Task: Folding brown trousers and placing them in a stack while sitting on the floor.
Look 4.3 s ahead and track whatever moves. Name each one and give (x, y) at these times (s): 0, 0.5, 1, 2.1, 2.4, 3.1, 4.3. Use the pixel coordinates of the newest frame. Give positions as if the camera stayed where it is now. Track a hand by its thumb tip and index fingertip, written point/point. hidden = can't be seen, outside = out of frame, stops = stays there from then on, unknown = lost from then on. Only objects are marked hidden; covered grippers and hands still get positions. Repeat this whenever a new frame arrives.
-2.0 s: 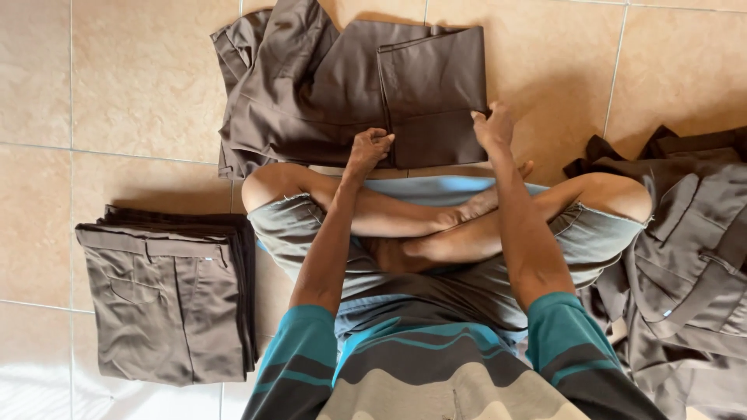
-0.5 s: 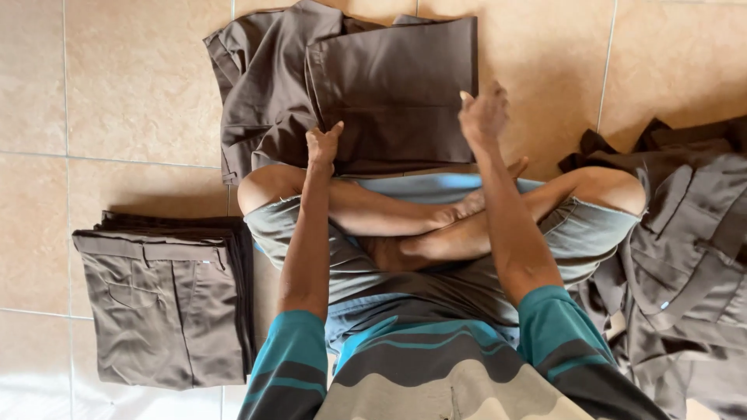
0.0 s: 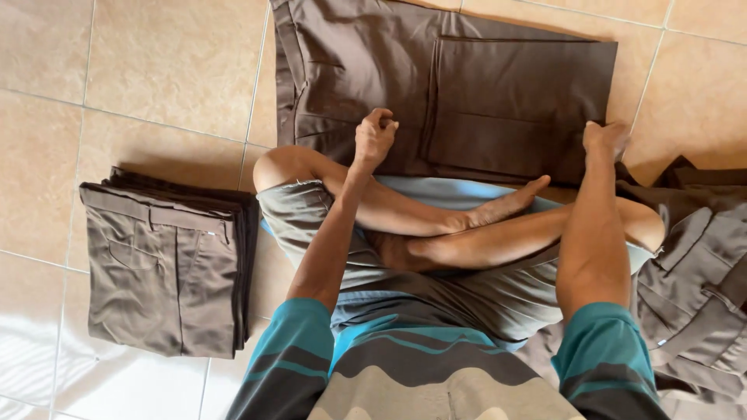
brown trousers: (438, 93) (436, 92) (433, 87) (424, 89) (423, 85) (404, 79) (436, 88)
left hand: (397, 124)/(392, 115) (385, 132)/(377, 98) (302, 91)/(293, 88) (371, 125)/(360, 90) (401, 126)/(388, 101) (409, 114)/(392, 108) (428, 113)/(422, 102)
right hand: (588, 122)/(602, 127) (573, 127)/(611, 122) (525, 123)/(548, 103) (573, 125)/(595, 119) (570, 126)/(586, 126) (555, 115)/(568, 119) (603, 77)/(613, 83)

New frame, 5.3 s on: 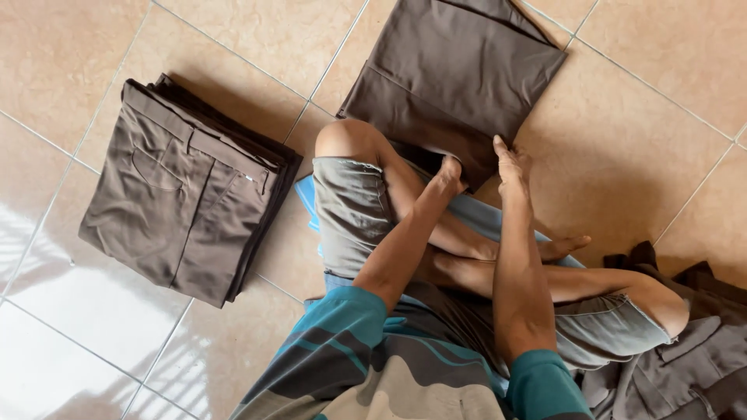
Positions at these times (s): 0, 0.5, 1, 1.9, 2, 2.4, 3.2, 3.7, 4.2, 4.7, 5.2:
brown trousers: (455, 82) (502, 107) (499, 99) (507, 34) (533, 46) (509, 85) (530, 95) (528, 96) (523, 102) (539, 115) (544, 115)
left hand: (466, 137)/(477, 151) (438, 125)/(419, 101) (421, 106)/(402, 96) (622, 58)/(660, 39) (593, 96)/(617, 83) (470, 165)/(472, 148) (429, 108)/(416, 105) (426, 113)/(416, 111) (461, 188)/(460, 189) (483, 186)/(481, 185) (430, 116)/(424, 114)
right hand: (497, 134)/(512, 143) (512, 165)/(553, 153) (523, 132)/(553, 115) unknown

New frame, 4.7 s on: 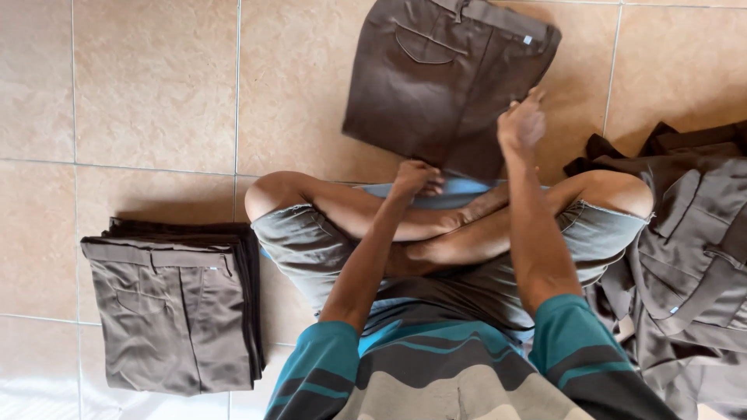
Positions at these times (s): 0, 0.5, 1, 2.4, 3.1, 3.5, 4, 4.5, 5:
left hand: (434, 171)/(433, 171) (355, 136)/(350, 137) (355, 131)/(350, 131) (339, 141)/(343, 144) (345, 136)/(345, 137) (343, 136)/(347, 138) (343, 135)/(347, 139) (344, 135)/(347, 138) (437, 167)/(433, 175)
right hand: (512, 106)/(534, 92) (462, 185)/(463, 168) (457, 196)/(460, 172) (478, 172)/(491, 164) (470, 184)/(472, 175) (481, 163)/(482, 160) (517, 119)/(525, 121) (508, 111)/(521, 115) (514, 113)/(527, 115)

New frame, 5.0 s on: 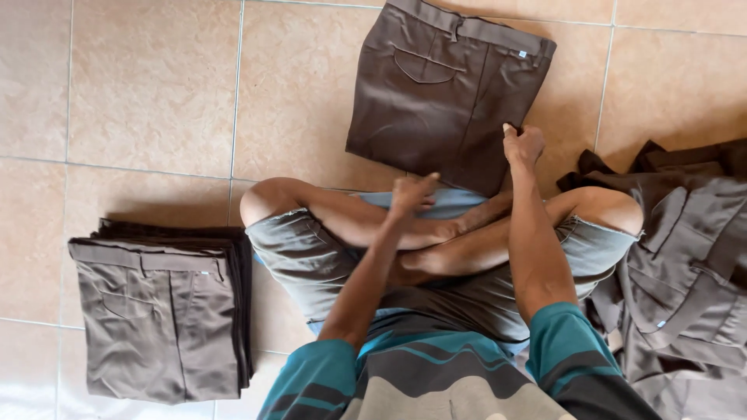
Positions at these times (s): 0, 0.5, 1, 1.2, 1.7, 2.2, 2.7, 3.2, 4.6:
brown trousers: (444, 96) (393, 89) (401, 84) (400, 92) (396, 97) (398, 93) (402, 94) (448, 95) (420, 106)
left hand: (432, 177)/(429, 184) (332, 142)/(323, 146) (317, 106)/(309, 86) (359, 96)/(351, 64) (401, 178)/(403, 148) (420, 180)/(395, 146) (371, 166)/(354, 159) (370, 131)/(350, 126) (350, 127)/(335, 114)
right hand: (509, 126)/(522, 129) (497, 133)/(502, 138) (443, 144)/(449, 151) (407, 170)/(406, 190) (471, 112)/(485, 95) (428, 165)/(432, 173) (422, 154)/(425, 167) (513, 121)/(527, 123) (476, 126)/(508, 113)

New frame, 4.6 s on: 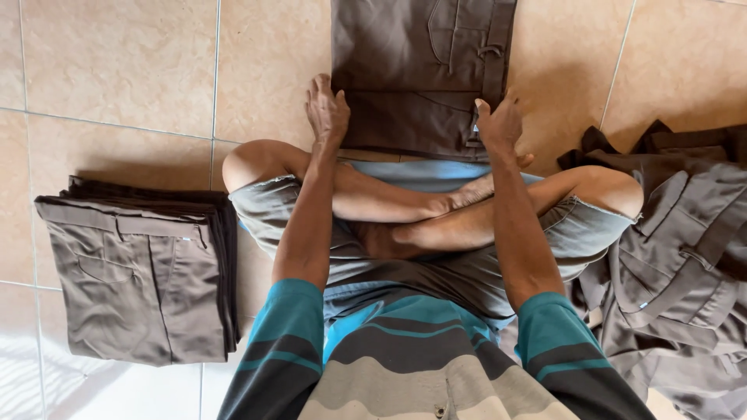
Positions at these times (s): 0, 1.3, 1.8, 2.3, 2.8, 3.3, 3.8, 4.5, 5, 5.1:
brown trousers: (420, 70) (426, 63) (424, 64) (296, 72) outside (121, 306) (130, 297) (137, 270) stops
left hand: (343, 90)/(328, 75) (354, 74)/(334, 67) (347, 71)/(335, 58) (199, 108)/(175, 104) outside (149, 355)/(162, 360) (157, 344)/(169, 351) (118, 238)/(70, 260) (518, 100)/(495, 43) (585, 122)/(579, 59)
right hand: (480, 96)/(514, 84) (484, 79)/(513, 71) (489, 69)/(498, 55) (371, 6)/(377, 14) outside/(26, 199) (162, 242)/(137, 220) (171, 220)/(144, 209) (197, 138)/(178, 101) (585, 142)/(633, 125) (633, 172)/(683, 163)

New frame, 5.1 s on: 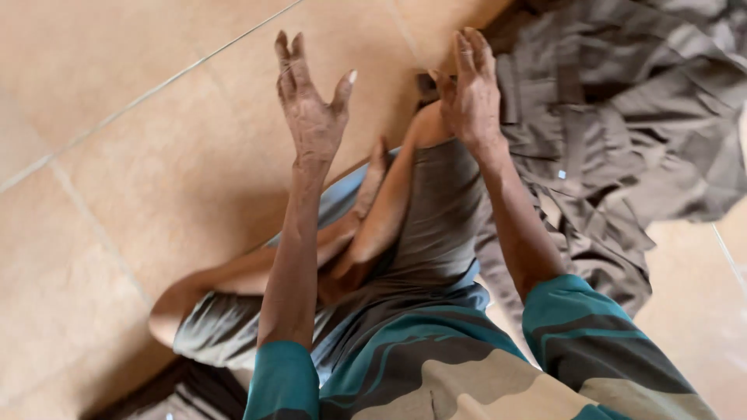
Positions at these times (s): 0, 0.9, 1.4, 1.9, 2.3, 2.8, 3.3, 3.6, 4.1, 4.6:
brown trousers: (601, 105) (584, 89) (583, 60) (432, 7) (280, 106) (237, 106) (195, 163) (232, 157) (181, 163) (189, 183)
left hand: (351, 72)/(295, 38) (491, 117)/(498, 100) (485, 51)/(493, 29) outside (200, 175)/(169, 174) (228, 164)/(197, 152) (277, 160)/(204, 169) (298, 168)/(294, 158) (268, 198)/(233, 180) (165, 210)/(156, 198)
right hand: (434, 70)/(457, 35) (509, 146)/(531, 122) (512, 127)/(524, 98) outside (292, 140)/(265, 105) (334, 43)/(323, 14) (299, 228)/(282, 212) (331, 166)/(313, 158) (226, 152)/(192, 118) (264, 187)/(269, 188)

